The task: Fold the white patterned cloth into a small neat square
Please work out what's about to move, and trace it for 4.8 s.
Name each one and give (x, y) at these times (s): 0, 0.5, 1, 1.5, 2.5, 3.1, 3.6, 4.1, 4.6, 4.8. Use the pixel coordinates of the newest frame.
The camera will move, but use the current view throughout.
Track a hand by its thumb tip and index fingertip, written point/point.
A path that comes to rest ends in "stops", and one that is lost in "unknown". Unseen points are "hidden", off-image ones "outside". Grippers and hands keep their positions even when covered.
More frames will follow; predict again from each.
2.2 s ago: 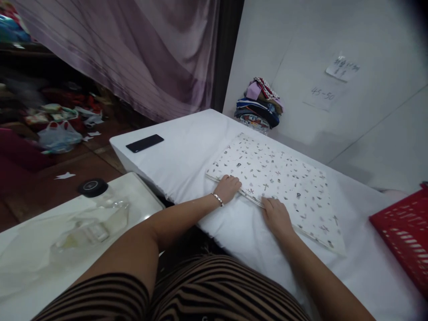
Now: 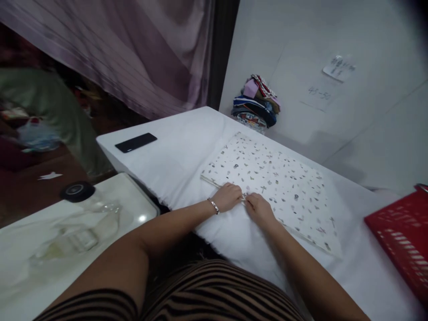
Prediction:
left hand: (241, 200)/(240, 199) (233, 195)/(232, 196) (199, 172)/(197, 176) (206, 174)/(203, 170) (224, 187)/(224, 189) (223, 188)/(222, 190) (220, 185)/(223, 185) (216, 185)/(220, 187) (221, 184)/(219, 187) (220, 183)/(220, 187)
right hand: (246, 201)/(245, 204) (240, 201)/(238, 199) (241, 200)/(237, 196) (237, 197)/(235, 195) (233, 190)/(230, 193) (230, 196)/(228, 193) (232, 191)/(229, 193) (233, 190)/(230, 192) (228, 193)/(228, 189) (227, 189)/(226, 188)

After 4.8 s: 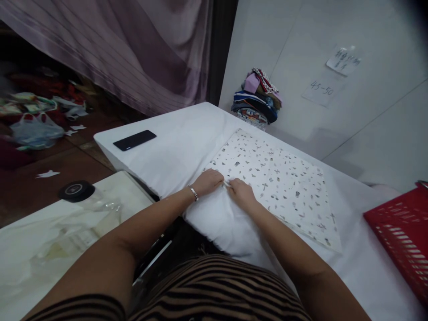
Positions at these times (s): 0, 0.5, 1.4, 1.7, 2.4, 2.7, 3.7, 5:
white patterned cloth: (273, 177) (273, 177) (274, 178) (274, 179) (274, 179) (274, 179) (264, 169) (254, 165)
left hand: (222, 181)/(221, 185) (223, 185)/(220, 187) (216, 185)/(213, 185) (211, 183)/(210, 184) (206, 179)/(209, 180) (203, 178)/(208, 178) (221, 189)/(225, 185) unknown
right hand: (229, 187)/(228, 186) (231, 185)/(229, 185) (227, 189)/(226, 188) (228, 188)/(225, 187) (227, 190)/(224, 185) (226, 191)/(223, 187) (225, 188)/(224, 185) (334, 238)/(340, 247)

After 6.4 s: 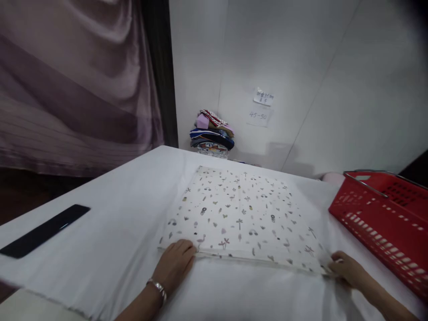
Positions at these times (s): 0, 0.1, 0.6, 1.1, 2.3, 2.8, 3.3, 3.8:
left hand: (190, 255)/(196, 253) (190, 255)/(196, 253) (188, 222)/(187, 213) (194, 214)/(189, 203) (203, 205)/(198, 195) stops
right hand: (327, 263)/(329, 260) (328, 266)/(330, 262) (265, 230)/(262, 218) (250, 213)/(251, 203) (245, 180)/(248, 175) unknown

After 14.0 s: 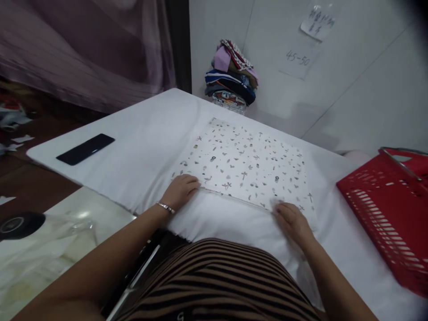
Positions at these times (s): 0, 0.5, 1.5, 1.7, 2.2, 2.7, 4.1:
left hand: (197, 188)/(201, 186) (180, 184)/(190, 181) (174, 170)/(176, 164) (180, 166)/(175, 163) (185, 166)/(177, 171) (179, 164)/(178, 169) unknown
right hand: (279, 214)/(276, 208) (299, 224)/(290, 213) (302, 218)/(289, 205) (270, 204)/(261, 195) (207, 190)/(199, 179) (173, 182)/(177, 170) (190, 173)/(186, 170)

